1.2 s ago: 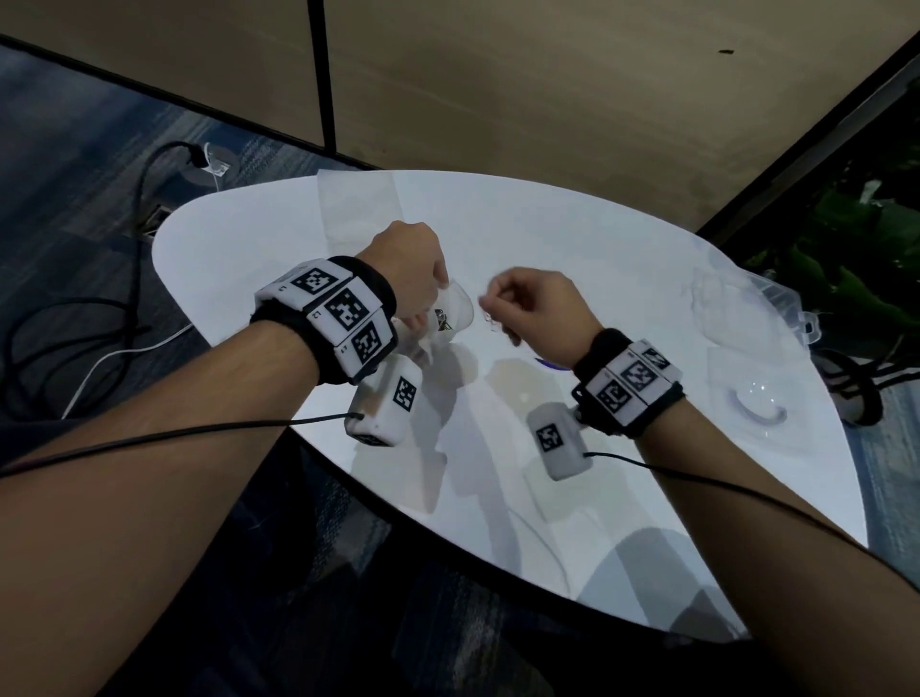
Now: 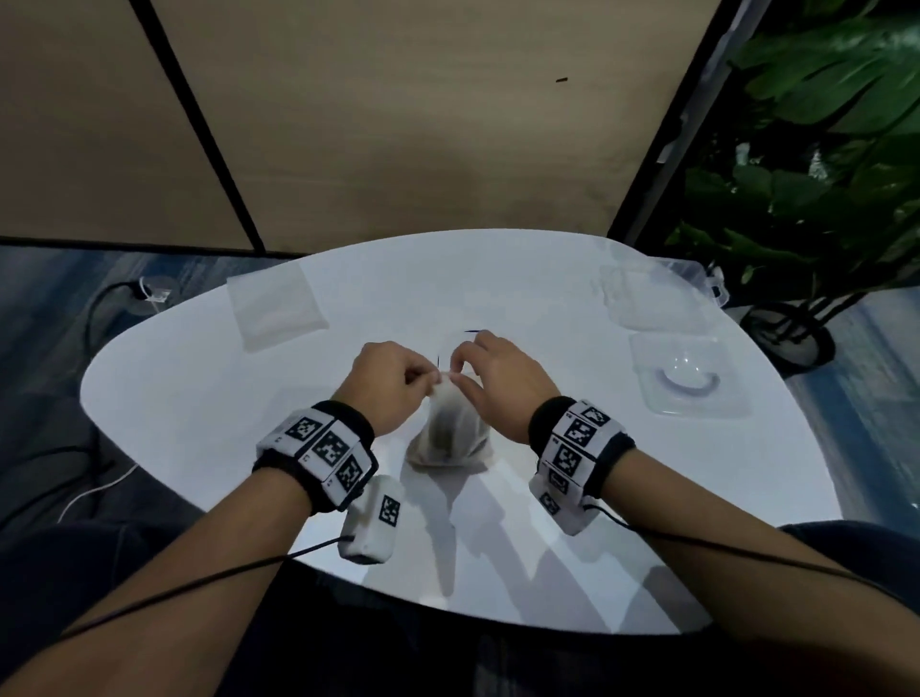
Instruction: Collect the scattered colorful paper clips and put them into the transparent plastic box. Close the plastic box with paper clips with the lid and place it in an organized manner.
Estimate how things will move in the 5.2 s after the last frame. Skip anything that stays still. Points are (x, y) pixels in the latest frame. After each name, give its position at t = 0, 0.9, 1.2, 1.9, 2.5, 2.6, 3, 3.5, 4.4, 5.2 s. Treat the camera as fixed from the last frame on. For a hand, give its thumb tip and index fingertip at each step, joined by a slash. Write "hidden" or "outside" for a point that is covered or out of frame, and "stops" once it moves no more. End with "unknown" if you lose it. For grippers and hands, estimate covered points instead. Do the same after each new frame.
zip bag of colorful paper clips: (450, 428) (452, 378) (452, 378) (452, 378) (452, 378) (452, 378) (452, 378) (452, 378) (452, 378) (473, 391)
empty clear plastic bag: (276, 305) (276, 305) (310, 307) (599, 328) (578, 346) (584, 349) hidden hidden hidden hidden
transparent plastic box: (658, 296) (658, 296) (636, 294) (640, 347) (640, 347) (640, 347) (608, 341) (586, 339) (593, 396) (578, 368)
clear lid with round handle: (687, 375) hidden hidden (685, 389) (691, 416) (710, 395) (609, 314) (577, 326) (583, 384) (587, 362)
left hand: (432, 373)/(438, 386) (324, 338)/(326, 317) (322, 343)/(327, 324) (589, 345)/(598, 343) (608, 365)/(604, 335) (608, 356)/(604, 318) (519, 321)/(501, 304) (530, 323)/(506, 316) (527, 381)/(511, 366) (507, 337)/(502, 314)
right hand: (452, 371)/(456, 372) (625, 338)/(629, 323) (623, 330)/(610, 328) (669, 392)/(690, 357) (697, 417)/(737, 413) (740, 386)/(756, 390) (657, 319)/(656, 311) (613, 337)/(618, 331) (616, 388)/(623, 390) (668, 41)/(655, 55)

